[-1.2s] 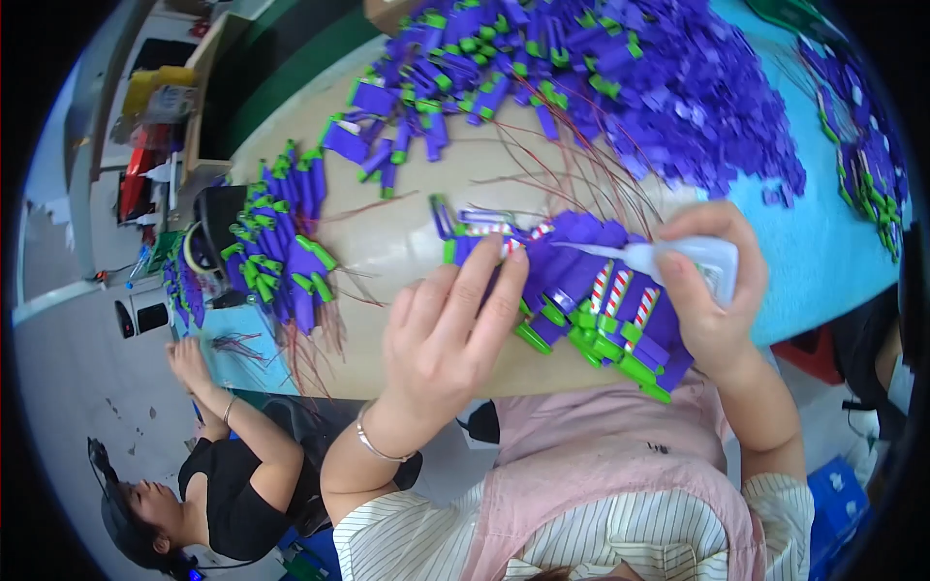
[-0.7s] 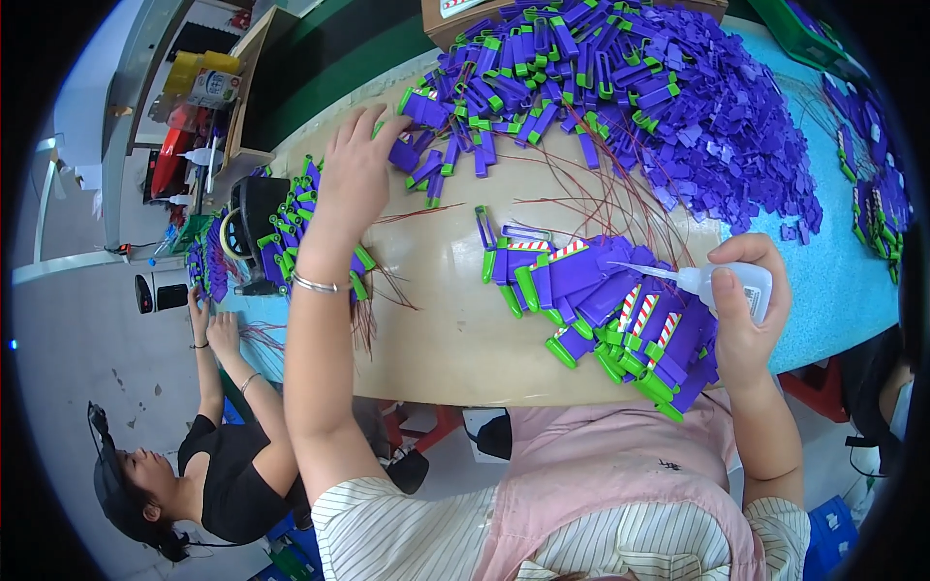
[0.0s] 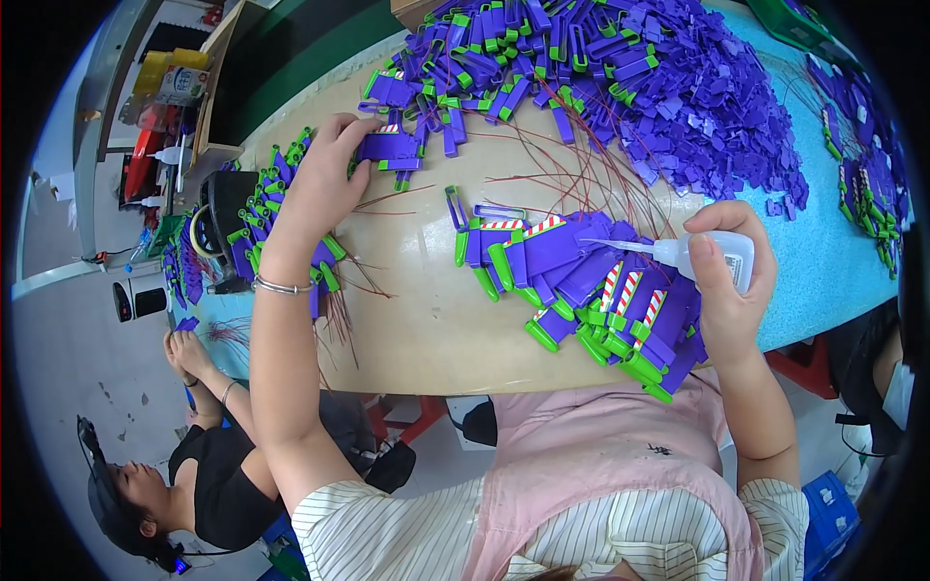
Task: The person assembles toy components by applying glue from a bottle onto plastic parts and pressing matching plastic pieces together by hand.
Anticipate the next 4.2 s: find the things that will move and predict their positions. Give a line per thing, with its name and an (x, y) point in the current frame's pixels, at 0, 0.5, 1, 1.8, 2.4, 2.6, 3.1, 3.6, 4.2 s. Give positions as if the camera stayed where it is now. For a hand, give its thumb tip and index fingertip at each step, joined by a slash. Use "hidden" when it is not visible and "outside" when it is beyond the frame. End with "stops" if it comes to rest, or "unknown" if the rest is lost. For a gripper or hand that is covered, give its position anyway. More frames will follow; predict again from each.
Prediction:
white glue bottle with long nozzle: (711, 259) (711, 241) (689, 252) (688, 251) (722, 255) (719, 252) (718, 253) (682, 275) (692, 269)
purple toy wing with green tip and striped sticker: (387, 147) (493, 237) (519, 255) (529, 256) (555, 270) (555, 270) (555, 270) (555, 270) hidden
purple toy wing with green tip and striped sticker: (389, 92) (389, 92) (389, 92) (389, 92) (397, 91) (399, 91) (481, 218) (508, 270) (531, 268)
left hand: (366, 162)/(377, 122) (456, 270)/(462, 212) (480, 303)/(502, 237) (471, 296)/(511, 241) (384, 118)/(403, 98) (375, 95)/(384, 74) (440, 224)/(442, 181) (491, 271)/(497, 227) (503, 286)/(531, 236)
right hand: (685, 238)/(694, 229) (677, 227)/(688, 217) (646, 246)/(660, 226) (631, 249)/(654, 224) (686, 237)/(694, 226) (684, 235)/(694, 226) (681, 239)/(690, 226) (629, 274)/(649, 251) (634, 266)/(653, 241)

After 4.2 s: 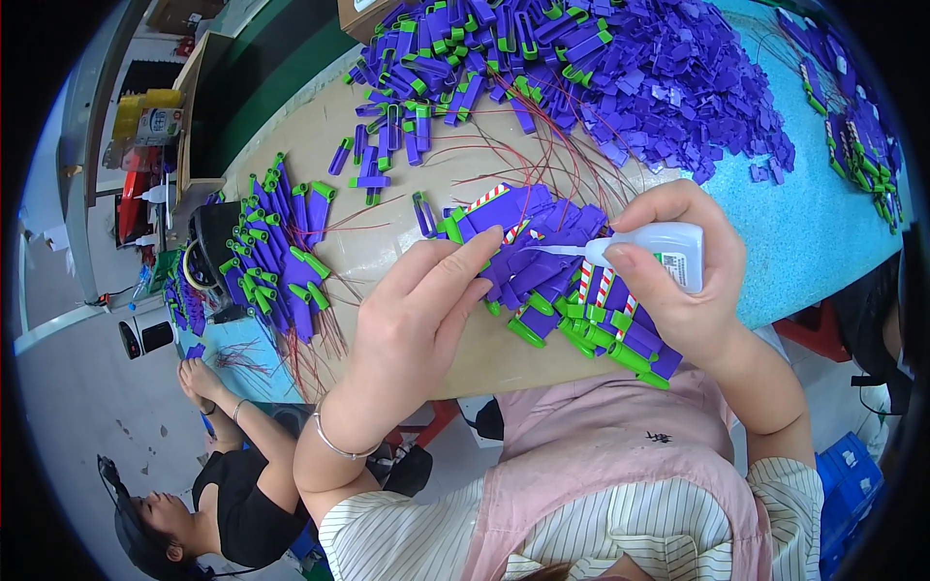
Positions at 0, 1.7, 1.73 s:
white glue bottle with long nozzle: (657, 254) outside outside
purple toy wing with green tip and striped sticker: (498, 269) (464, 245) (466, 244)
left hand: (476, 288)/(495, 236) (475, 270)/(452, 234) (475, 270)/(452, 234)
right hand: (601, 255)/(619, 227) (599, 93)/(580, 58) (583, 145)/(562, 107)

